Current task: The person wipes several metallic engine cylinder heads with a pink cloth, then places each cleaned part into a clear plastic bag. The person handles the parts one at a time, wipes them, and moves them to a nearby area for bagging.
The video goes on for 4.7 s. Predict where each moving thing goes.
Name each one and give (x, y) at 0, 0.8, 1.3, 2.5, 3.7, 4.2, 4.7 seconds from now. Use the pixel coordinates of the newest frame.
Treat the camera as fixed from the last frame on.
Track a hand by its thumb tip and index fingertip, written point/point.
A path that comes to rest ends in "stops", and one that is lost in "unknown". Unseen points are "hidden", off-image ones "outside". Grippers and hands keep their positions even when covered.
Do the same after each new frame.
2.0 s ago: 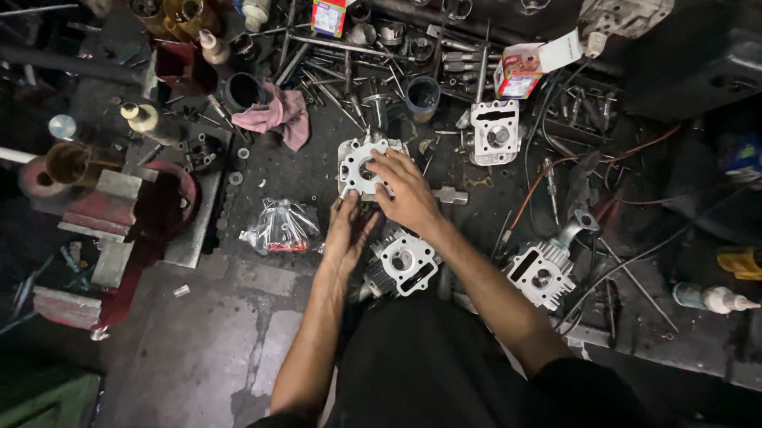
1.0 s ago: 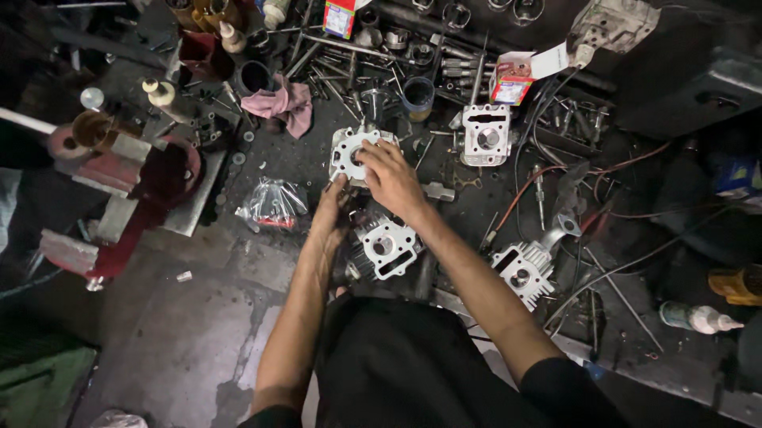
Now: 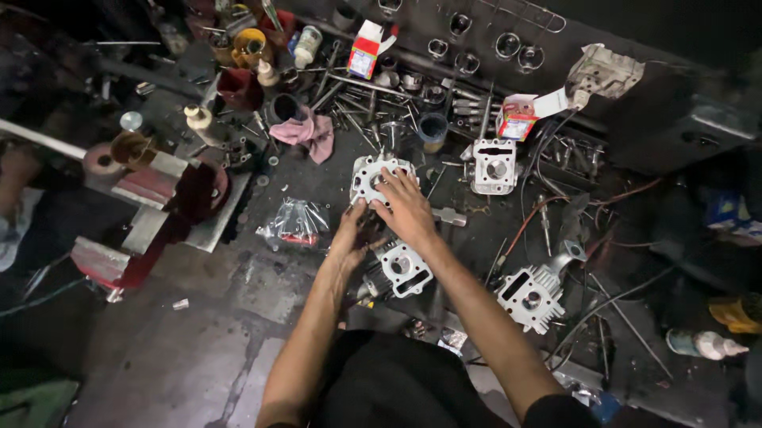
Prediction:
pink cloth: (306, 132) (312, 131) (388, 220) (355, 317) (307, 315) (335, 340) (368, 298)
left hand: (361, 200)/(370, 202) (304, 135)/(301, 133) (402, 276)/(409, 249) (354, 314)/(335, 309) (303, 319)/(322, 295) (305, 296)/(321, 280) (338, 227)/(348, 210)
right hand: (374, 203)/(379, 185) (453, 281)/(457, 267) (430, 272)/(418, 248) (378, 314)/(379, 302) (320, 344)/(325, 315) (368, 332)/(374, 316) (379, 275)/(372, 254)

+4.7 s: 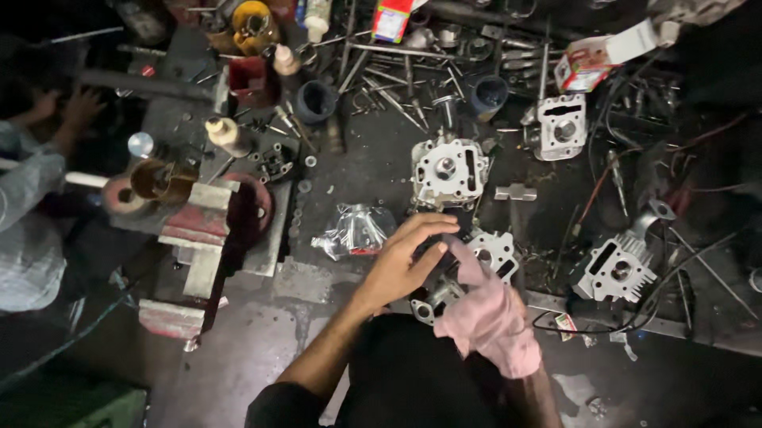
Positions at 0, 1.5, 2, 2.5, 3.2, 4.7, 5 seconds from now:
pink cloth: (488, 319) (543, 270) (636, 294) (567, 263) (596, 260) (616, 261) (641, 277)
large silver cylinder head: (449, 171) (449, 171) (449, 171) (449, 171) (455, 168) (379, 146) (379, 146)
left hand: (443, 249)/(452, 229) (593, 364)/(634, 329) (588, 324)/(611, 307) (550, 301)/(558, 284) (481, 209)/(481, 137) (518, 68)/(523, 64) (505, 87)/(501, 67)
right hand: (496, 292)/(470, 262) (592, 260)/(587, 247) (617, 262)/(614, 248) (547, 249)/(540, 235) (591, 236)/(598, 218) (596, 244)/(611, 230) (603, 271)/(636, 239)

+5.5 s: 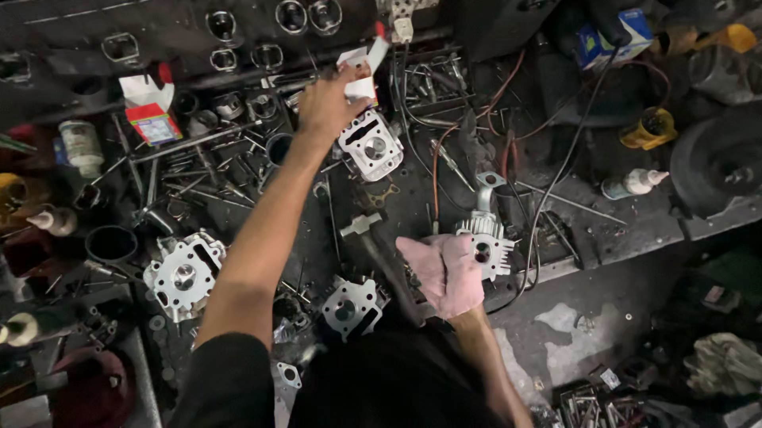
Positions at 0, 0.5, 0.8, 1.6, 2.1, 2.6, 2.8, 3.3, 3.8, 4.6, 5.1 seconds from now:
pink cloth: (445, 272) (461, 272) (452, 268) (455, 266) (458, 264) (453, 257) (458, 256) (457, 257) (446, 255) (463, 253) (458, 259)
open red and white carton: (357, 78) (288, 107) (286, 207) (281, 221) stops
left hand: (369, 104)/(359, 74) (274, 130)/(264, 119) (262, 219)/(261, 207) (338, 94)/(339, 93) (345, 88)/(345, 90) (367, 74)/(362, 66) (363, 75)/(366, 55) (346, 67)/(353, 62) (358, 84)/(360, 79) (360, 75)/(365, 66) unknown
right hand: (420, 257)/(436, 247) (460, 239)/(445, 246) (451, 232)/(432, 247) (462, 234)/(434, 239) (464, 232)/(436, 235) (458, 226)/(445, 248) (454, 227)/(442, 229) (464, 226)/(439, 226) (448, 224)/(421, 234) (465, 229)/(449, 219) (446, 237)/(441, 223)

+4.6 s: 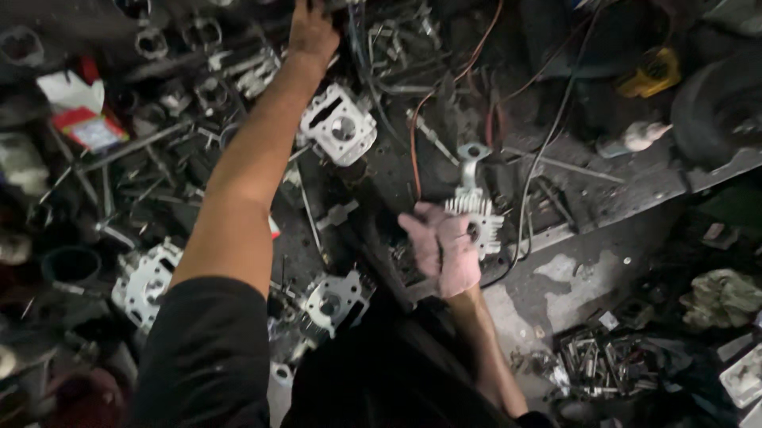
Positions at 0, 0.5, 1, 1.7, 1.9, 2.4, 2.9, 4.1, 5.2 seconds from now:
pink cloth: (444, 246) (440, 254) (435, 251) (403, 260) (388, 257) (406, 302) (380, 317) (405, 268) (397, 275)
round-headed metal engine valve: hidden hidden hidden (324, 294) (348, 327) (338, 349) (357, 397) (319, 307) (336, 328)
right hand: (444, 220)/(427, 209) (423, 233)/(418, 217) (425, 224)/(401, 219) (382, 271)/(382, 257) (383, 293)/(384, 290) (394, 323)/(396, 306) (389, 331)/(380, 324) (397, 301)/(395, 295) (473, 226)/(480, 222)

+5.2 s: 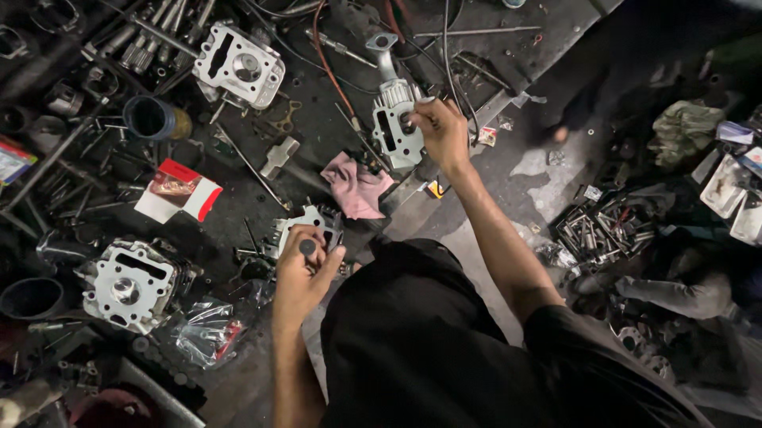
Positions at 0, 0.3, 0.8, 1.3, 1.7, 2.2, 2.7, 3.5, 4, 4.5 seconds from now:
pink cloth: (355, 185) (355, 185) (355, 185) (355, 185) (355, 185) (355, 185) (355, 185) (359, 185) (316, 250) (386, 303)
round-headed metal engine valve: (308, 248) (319, 246) (323, 250) (371, 247) (418, 129) (414, 123) (413, 121) hidden hidden hidden
left hand: (340, 248)/(318, 258) (346, 243)/(331, 252) (349, 247)/(335, 251) (376, 255)/(365, 256) (376, 262)/(358, 260) (372, 264)/(360, 253) (386, 263)/(375, 252) (352, 196)/(339, 179) (379, 244)/(370, 209) (372, 318)/(371, 314)
right hand: (413, 117)/(417, 110) (413, 135)/(406, 123) (413, 174)/(400, 149) (385, 238)/(379, 222) (420, 135)/(427, 126) (418, 125)/(427, 135) (420, 123)/(430, 127) (413, 144)/(407, 126) (383, 204)/(366, 203) (402, 262)/(404, 256)

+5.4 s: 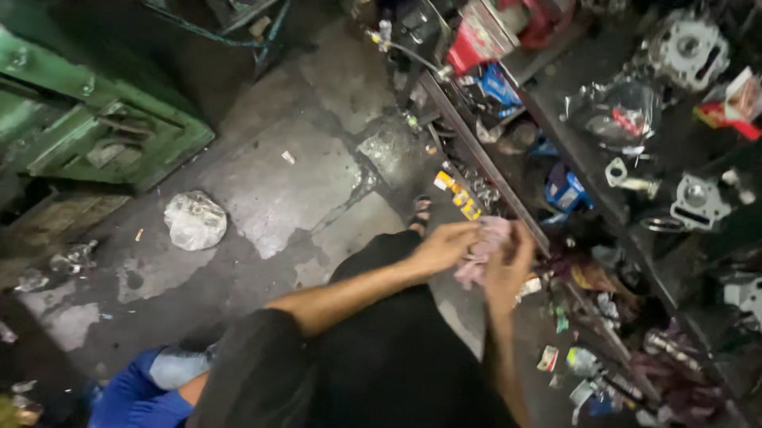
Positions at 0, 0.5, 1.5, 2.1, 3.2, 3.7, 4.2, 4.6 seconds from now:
pink cloth: (486, 250) (307, 182) outside outside hidden hidden hidden hidden
metal chair with slotted seat: (244, 18) (244, 18) outside outside outside outside outside outside
left hand: (480, 233)/(491, 236) (313, 170)/(322, 171) outside outside outside outside outside outside
right hand: (499, 242)/(520, 221) (328, 165)/(330, 149) outside outside outside outside outside outside

